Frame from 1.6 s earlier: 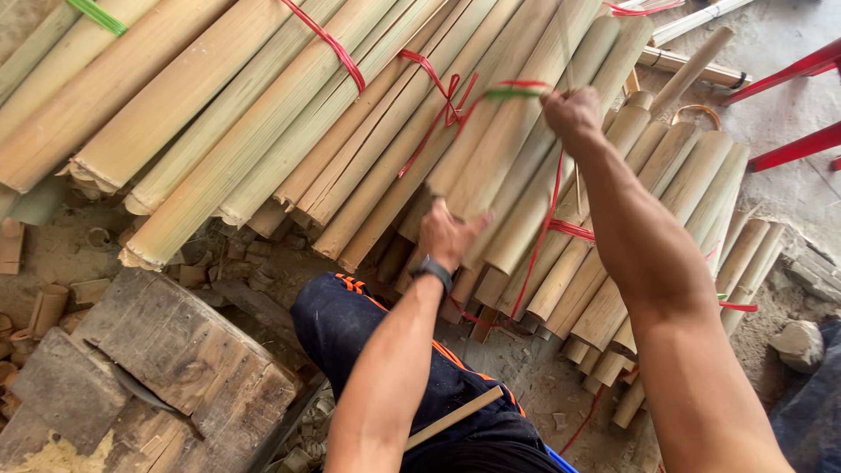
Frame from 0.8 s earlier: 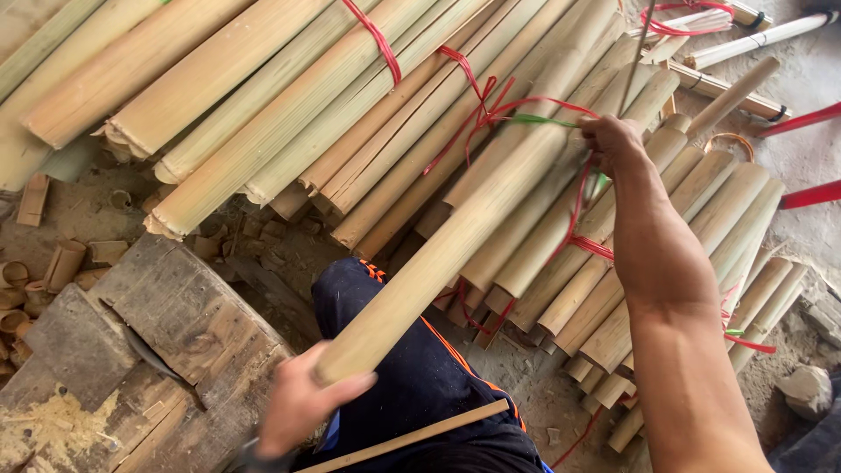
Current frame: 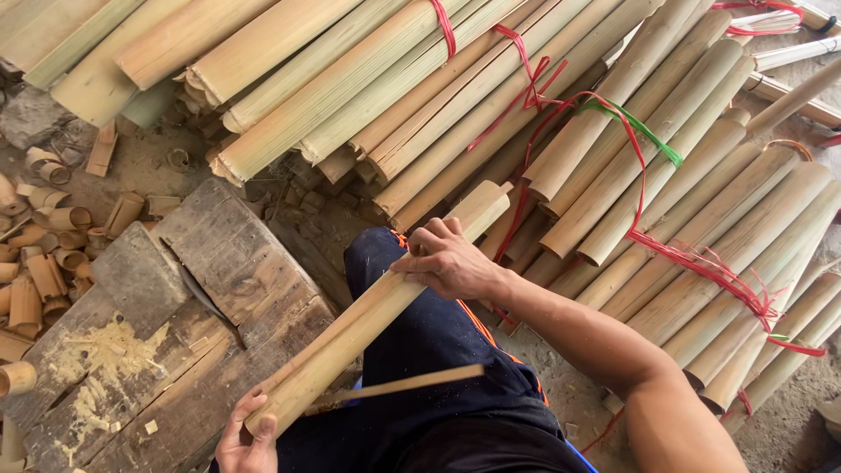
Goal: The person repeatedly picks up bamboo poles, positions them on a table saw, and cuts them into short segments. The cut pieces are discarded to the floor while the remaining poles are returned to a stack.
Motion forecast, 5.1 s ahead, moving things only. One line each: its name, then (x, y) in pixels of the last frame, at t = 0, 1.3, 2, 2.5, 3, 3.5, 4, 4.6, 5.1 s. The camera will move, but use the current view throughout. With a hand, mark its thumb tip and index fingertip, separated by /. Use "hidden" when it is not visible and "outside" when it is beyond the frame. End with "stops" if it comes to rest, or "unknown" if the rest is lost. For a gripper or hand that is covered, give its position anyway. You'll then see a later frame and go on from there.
tan bamboo pole: (381, 305) (377, 314) (359, 250) (350, 239) (353, 232) (347, 232) (348, 231) (370, 241) outside
thin bamboo measuring stick: (348, 319) (349, 322) (333, 250) (333, 230) (337, 221) hidden hidden hidden (330, 224)
left hand: (268, 418)/(264, 405) (253, 397)/(262, 394) (342, 290)/(305, 267) (341, 271)/(295, 256) (348, 264)/(299, 245) (355, 268)/(304, 246) (349, 256)/(298, 239) (333, 301)/(292, 275) outside
right hand: (407, 283)/(390, 273) (405, 303)/(381, 281) (401, 252)/(366, 221) (387, 242)/(354, 210) (381, 240)/(360, 196) (390, 234)/(389, 190) (385, 239)/(398, 189) (379, 200)/(412, 188) (388, 217)/(407, 209)

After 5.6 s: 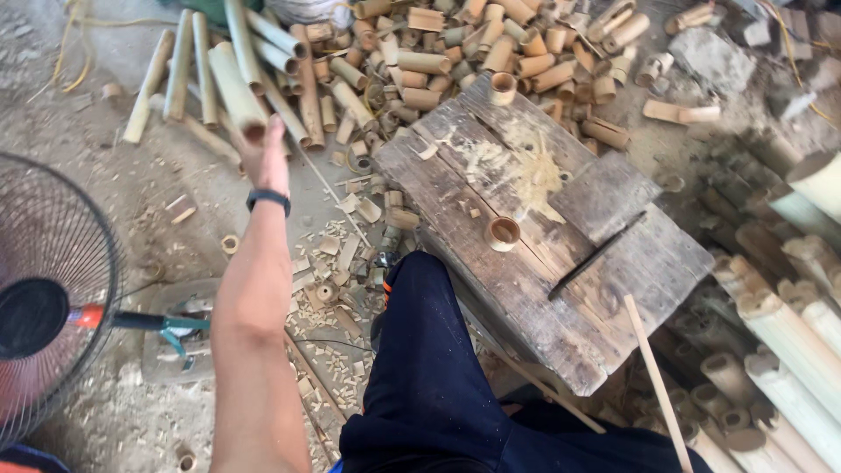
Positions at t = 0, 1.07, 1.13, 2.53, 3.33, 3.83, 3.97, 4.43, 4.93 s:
slim pale bamboo pole: hidden hidden hidden (606, 415) (595, 420) (677, 437) (684, 395) (683, 353) (688, 350)
thin bamboo measuring stick: hidden outside outside (601, 395) (589, 396) (680, 413) (691, 377) (690, 339) (696, 336)

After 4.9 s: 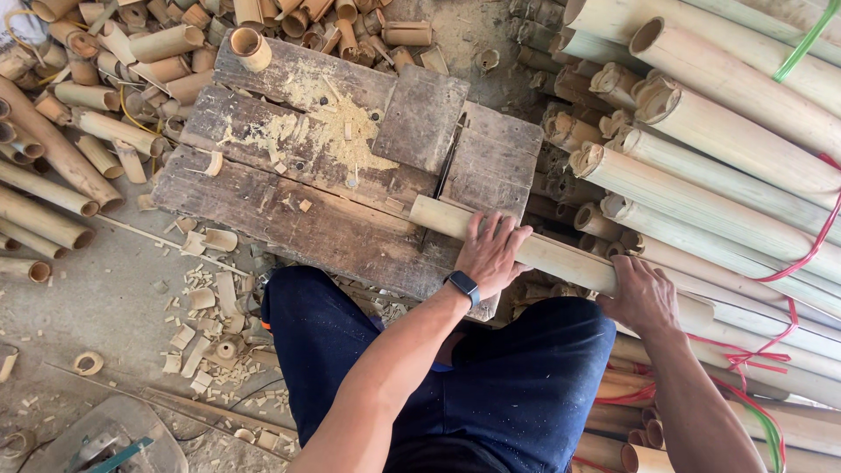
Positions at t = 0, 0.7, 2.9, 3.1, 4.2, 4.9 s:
slim pale bamboo pole: (561, 261) (561, 256) outside hidden hidden hidden
pale bamboo pole: hidden hidden hidden hidden (740, 447) (519, 358)
thin bamboo measuring stick: (562, 246) hidden hidden (589, 297) (698, 411) (512, 353)
left hand: (524, 269)/(525, 227) (521, 251)/(518, 217) (96, 307)/(76, 317) (192, 208)/(147, 186) (660, 457)/(678, 410) (373, 311)/(377, 299)

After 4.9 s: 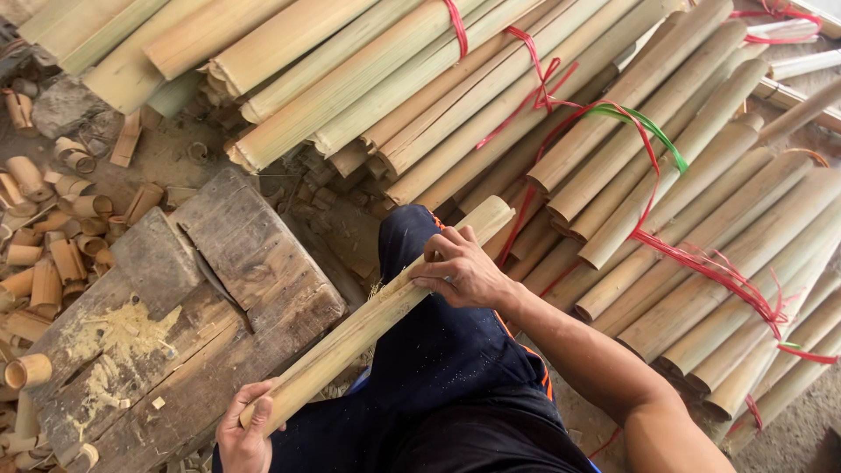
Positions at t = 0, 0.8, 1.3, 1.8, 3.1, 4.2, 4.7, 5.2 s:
pale bamboo pole: (377, 315) (385, 307) (341, 258) (316, 247) (316, 234) outside outside hidden
thin bamboo measuring stick: (368, 319) (383, 300) (367, 228) (355, 215) (359, 199) (353, 233) hidden hidden
left hand: (266, 401)/(269, 387) (265, 373)/(268, 371) (357, 273)/(324, 248) (354, 258)/(320, 238) (363, 245)/(329, 225) outside outside (277, 349)/(264, 342)
right hand: (419, 287)/(410, 277) (459, 266)/(433, 249) (432, 224)/(408, 200) (419, 215)/(395, 188) (396, 214)/(415, 169) (417, 219)/(445, 217) unknown

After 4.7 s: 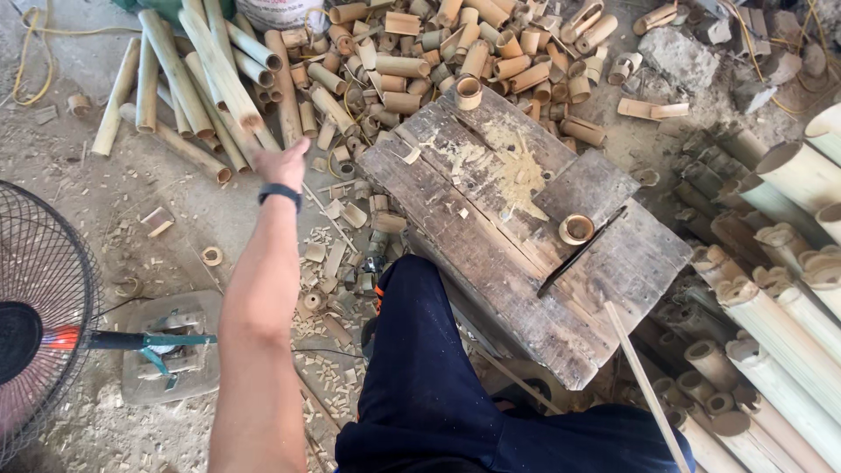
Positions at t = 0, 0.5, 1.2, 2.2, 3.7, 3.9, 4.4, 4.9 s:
pale greenish bamboo pole: hidden hidden outside (589, 410) outside outside outside outside
thin bamboo measuring stick: hidden hidden outside (590, 396) hidden hidden outside outside
left hand: (320, 139)/(302, 138) (593, 329)/(594, 312) outside (479, 302)/(477, 298) (616, 433)/(599, 411) (638, 430)/(636, 414) outside outside

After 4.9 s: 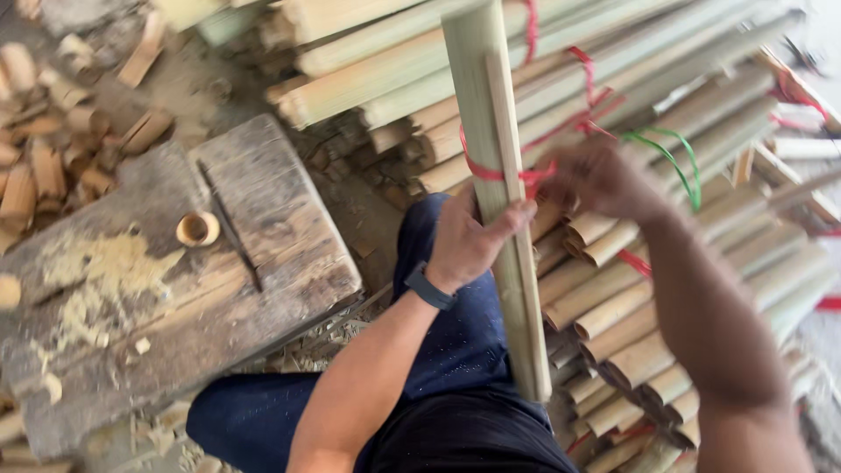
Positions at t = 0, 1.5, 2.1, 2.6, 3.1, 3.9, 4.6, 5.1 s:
pale greenish bamboo pole: (502, 204) (412, 237) (382, 203) (384, 193) (382, 192) (412, 237) (362, 347) outside
thin bamboo measuring stick: (516, 223) (408, 225) (373, 193) (375, 181) (392, 192) (420, 209) (353, 272) (400, 251)
left hand: (527, 208)/(519, 200) (372, 254)/(379, 260) (362, 233)/(331, 205) (355, 222)/(327, 197) (365, 218)/(324, 198) (348, 325)/(320, 313) outside/(274, 457) outside
right hand: (549, 177)/(540, 173) (472, 237)/(463, 212) (429, 197)/(417, 170) (425, 198)/(421, 159) (412, 190)/(438, 159) (429, 184)/(459, 180) (406, 217)/(427, 210) unknown

